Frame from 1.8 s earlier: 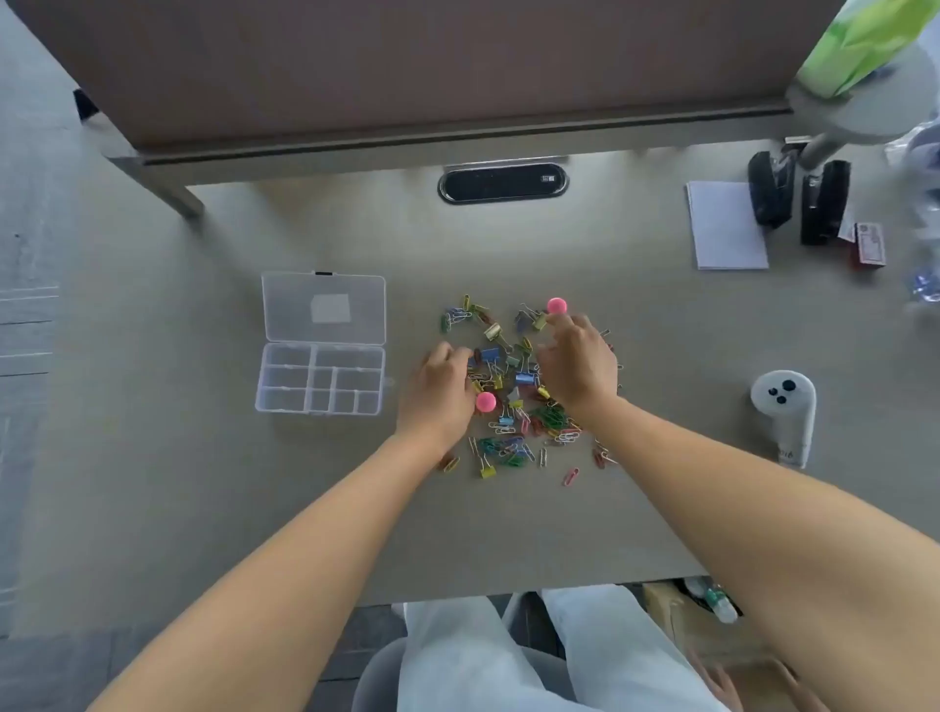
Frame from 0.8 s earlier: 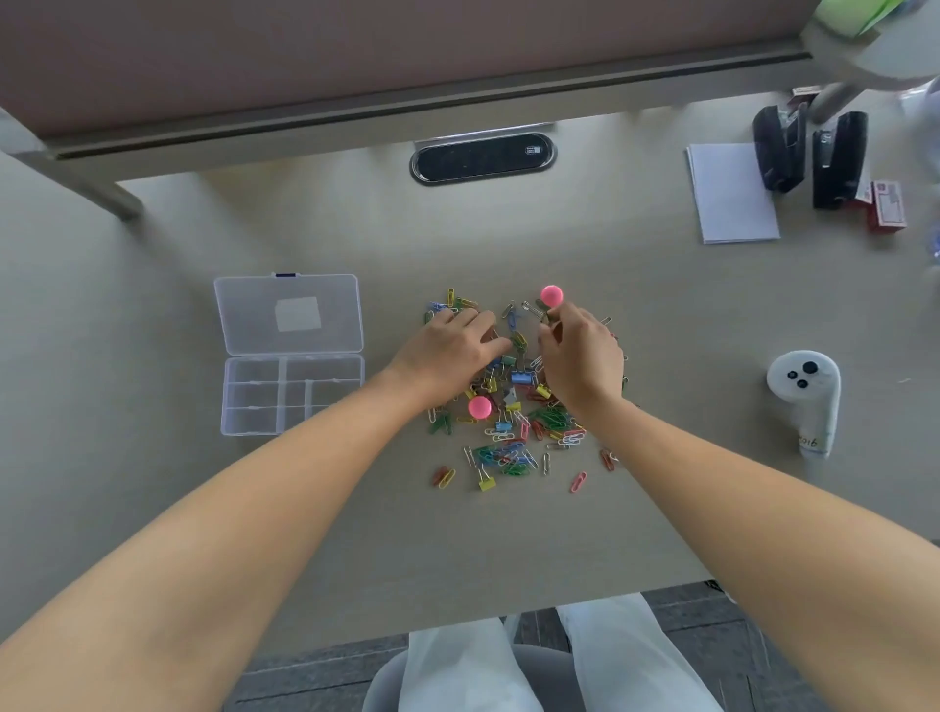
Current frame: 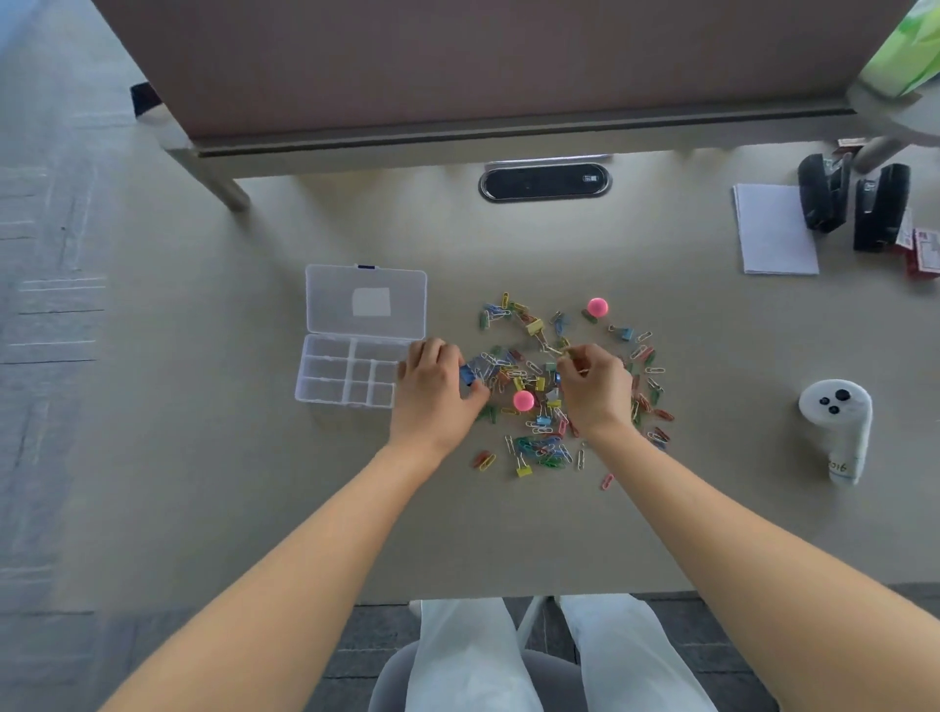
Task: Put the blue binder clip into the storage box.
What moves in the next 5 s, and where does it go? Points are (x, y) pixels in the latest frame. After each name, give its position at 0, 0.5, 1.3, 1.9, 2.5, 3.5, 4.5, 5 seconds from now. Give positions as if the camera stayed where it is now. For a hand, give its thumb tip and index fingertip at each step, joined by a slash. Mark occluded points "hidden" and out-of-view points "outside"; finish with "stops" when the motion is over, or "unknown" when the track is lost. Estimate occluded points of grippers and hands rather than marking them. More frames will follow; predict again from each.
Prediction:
dark blue binder clip: (467, 376) (402, 424) (418, 499) (405, 529) (403, 530) (384, 466) (387, 465) hidden
yellow binder clip: (562, 352) (482, 370) (423, 429) (414, 458) stops
left hand: (475, 380)/(456, 377) (412, 430)/(400, 426) (428, 497)/(419, 487) (414, 530)/(403, 521) (414, 531)/(404, 516) (387, 471)/(377, 445) (510, 433)/(503, 402) (520, 338)/(548, 317)
right hand: (569, 357)/(563, 358) (483, 371)/(482, 360) (425, 421)/(425, 419) (411, 448)/(408, 451) (411, 451)/(419, 449) (434, 450)/(445, 463) (564, 431)/(559, 414) (581, 376)/(574, 361)

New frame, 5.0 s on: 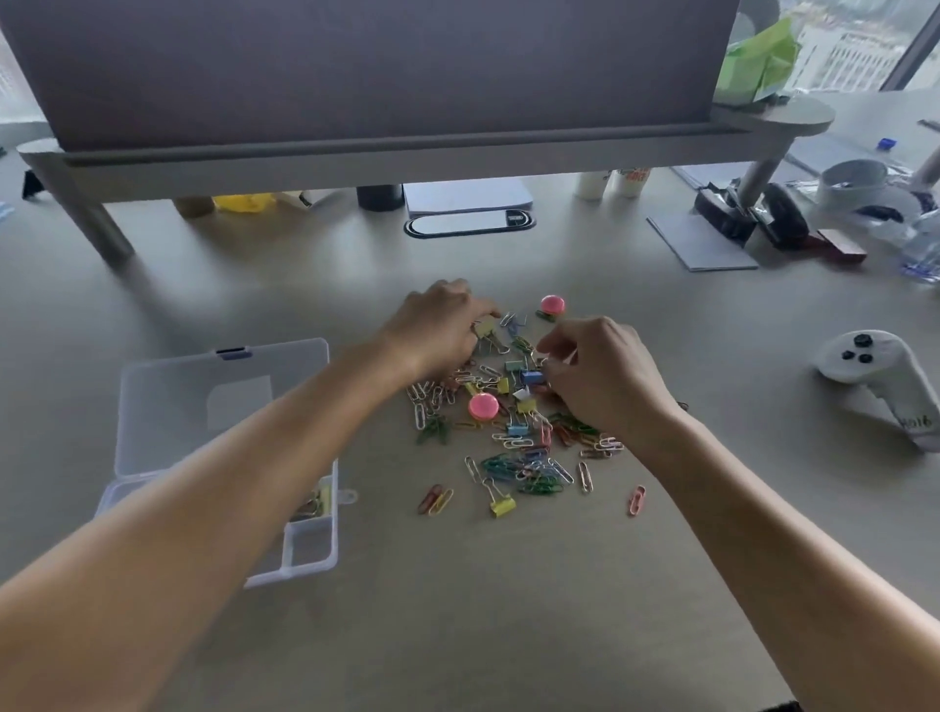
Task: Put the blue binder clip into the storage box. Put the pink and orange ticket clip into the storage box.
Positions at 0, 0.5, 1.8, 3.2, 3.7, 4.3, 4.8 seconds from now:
large pale yellow binder clip: (478, 330) (473, 329) (243, 592) (250, 515) stops
light blue binder clip: (533, 377) hidden (371, 456) (321, 498) stops
left hand: (467, 330)/(498, 307) (471, 323)/(472, 316) (244, 612)/(238, 592) (241, 533)/(246, 505) (261, 559)/(275, 510) (427, 530)/(413, 481) (540, 493)/(519, 446)
right hand: (555, 356)/(541, 344) (522, 369)/(550, 380) (368, 464)/(369, 455) (337, 455)/(347, 482) (346, 459)/(354, 480) (513, 467)/(511, 472) (632, 465)/(631, 454)

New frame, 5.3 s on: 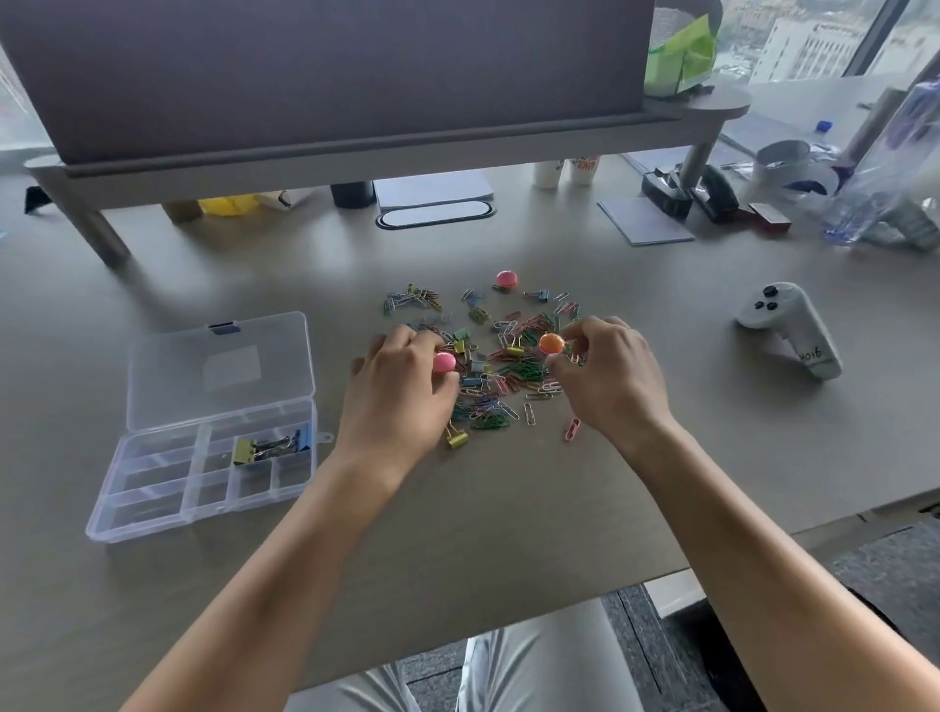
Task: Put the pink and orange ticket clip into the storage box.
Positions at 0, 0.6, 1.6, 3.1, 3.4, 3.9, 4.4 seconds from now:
round pink clip: (444, 363) (443, 361) hidden (186, 408) (166, 412) (223, 386) (220, 400)
round pink clip: (505, 279) (505, 279) (525, 289) (225, 425) (206, 430) (259, 409) (273, 419)
round orange clip: (551, 344) (549, 336) (569, 317) (310, 401) (281, 406) (289, 415) (293, 416)
left hand: (450, 368)/(440, 351) (449, 363)/(429, 364) (533, 290)/(521, 284) (214, 438)/(212, 423) (194, 441)/(193, 430) (244, 412)/(246, 408) (253, 424)/(238, 411)
right hand: (553, 350)/(563, 333) (545, 340)/(553, 338) (556, 320)/(567, 317) (306, 413)/(308, 402) (278, 411)/(272, 403) (302, 402)/(287, 412) (310, 399)/(296, 407)

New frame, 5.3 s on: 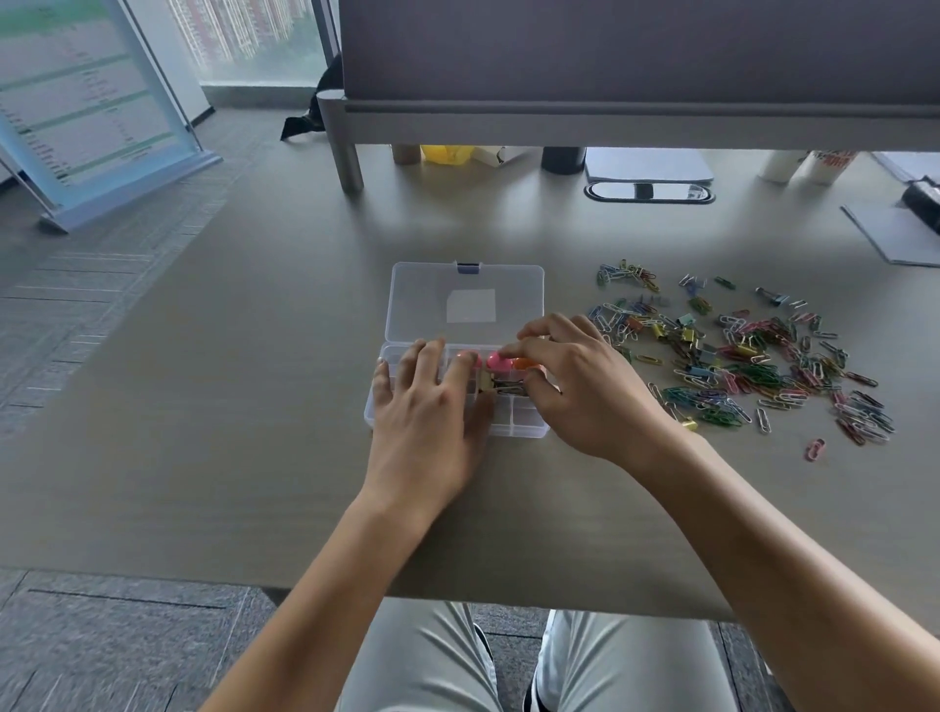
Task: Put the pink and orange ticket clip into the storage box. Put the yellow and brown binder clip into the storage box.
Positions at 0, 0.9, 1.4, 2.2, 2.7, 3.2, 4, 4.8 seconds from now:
left hand: (487, 385)/(471, 357) (697, 423)/(661, 364) (701, 429)/(693, 422) (648, 304)/(638, 319) (652, 319)/(637, 319) (656, 283)/(679, 287) (676, 329)/(669, 303) (659, 283)/(655, 292)
right hand: (523, 367)/(500, 351) (771, 401)/(768, 385) (776, 402)/(771, 390) (736, 336)/(761, 348) (744, 320)/(747, 316) (742, 266)/(739, 288) (683, 319)/(697, 318) (768, 280)/(759, 294)

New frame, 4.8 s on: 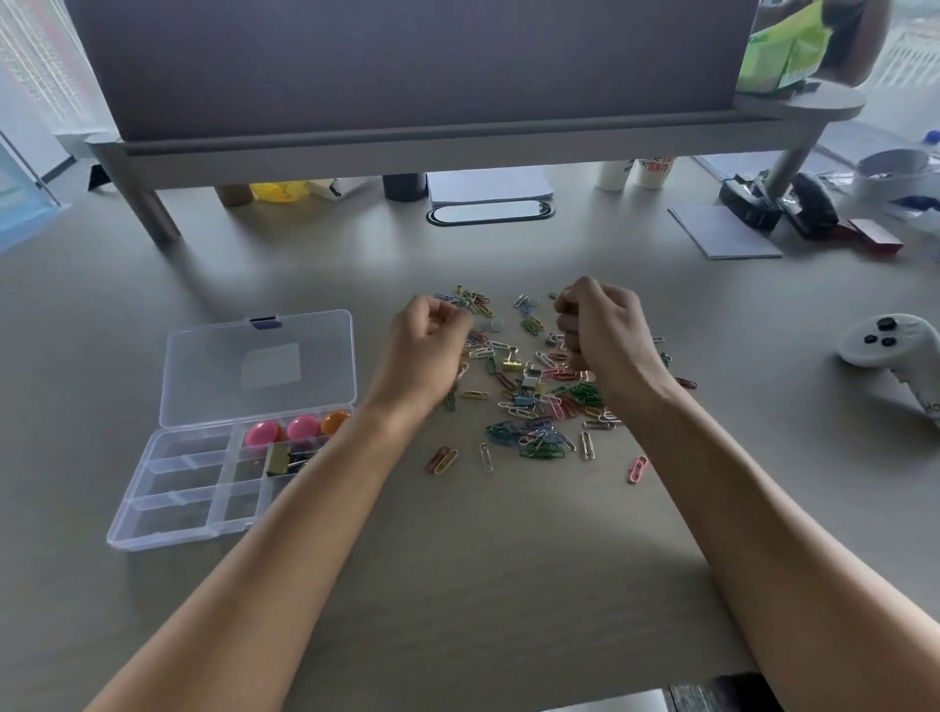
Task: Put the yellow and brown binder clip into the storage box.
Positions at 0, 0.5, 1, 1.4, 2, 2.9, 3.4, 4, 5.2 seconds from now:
bunch of small binder clips: hidden (442, 343) (472, 336) (495, 331) (528, 323) (397, 293) hidden hidden hidden
left hand: (465, 314)/(460, 324) (450, 335)/(454, 325) (444, 345)/(450, 323) (472, 343)/(481, 332) (535, 314)/(538, 294) (405, 277)/(418, 290) (436, 327)/(462, 341) (521, 371)/(537, 370) (474, 342)/(474, 370)
right hand: (573, 297)/(562, 314) (509, 331)/(531, 351) (514, 363)/(539, 366) (622, 320)/(647, 327) (692, 315)/(688, 311) (589, 307)/(615, 318) (599, 323)/(611, 336) (610, 328)/(613, 340) (530, 390)/(562, 407)

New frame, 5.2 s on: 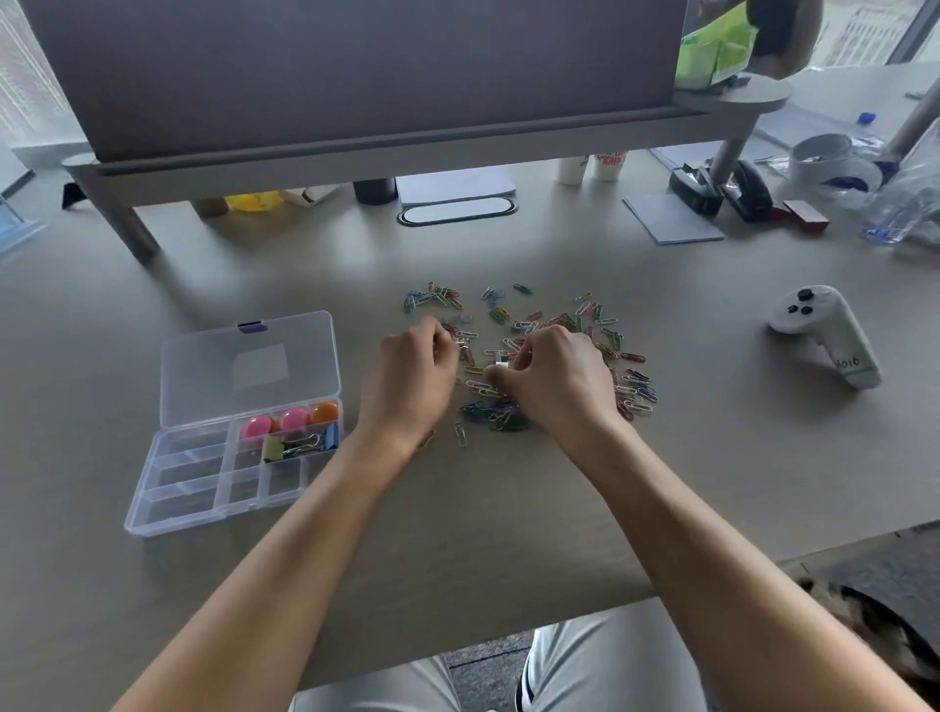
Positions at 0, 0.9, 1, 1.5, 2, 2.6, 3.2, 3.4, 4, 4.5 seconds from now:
bunch of small binder clips: hidden (406, 385) (396, 396) (378, 489) (379, 463) (396, 470) (415, 483) (428, 506) stops
bunch of small binder clips: hidden (528, 358) (524, 359) hidden hidden (511, 403) (466, 462) (471, 498) stops
small brown binder clip: hidden hidden hidden hidden hidden hidden hidden hidden (403, 516) (382, 549)
left hand: (443, 333)/(445, 357) (411, 363)/(404, 384) (404, 378)/(401, 394) (390, 450)/(393, 465) (396, 429)/(398, 442) (398, 410)/(412, 439) (405, 425)/(434, 436) (407, 451)/(439, 447) (417, 525)/(395, 476) (401, 545)/(386, 550)
right hand: (497, 372)/(526, 386) (517, 346)/(505, 356) (511, 341)/(506, 357) (498, 388)/(483, 407) (500, 378)/(489, 388) (501, 370)/(499, 395) (495, 413)/(469, 430) (500, 426)/(470, 433) (486, 501)/(499, 470) (493, 497)/(497, 480)

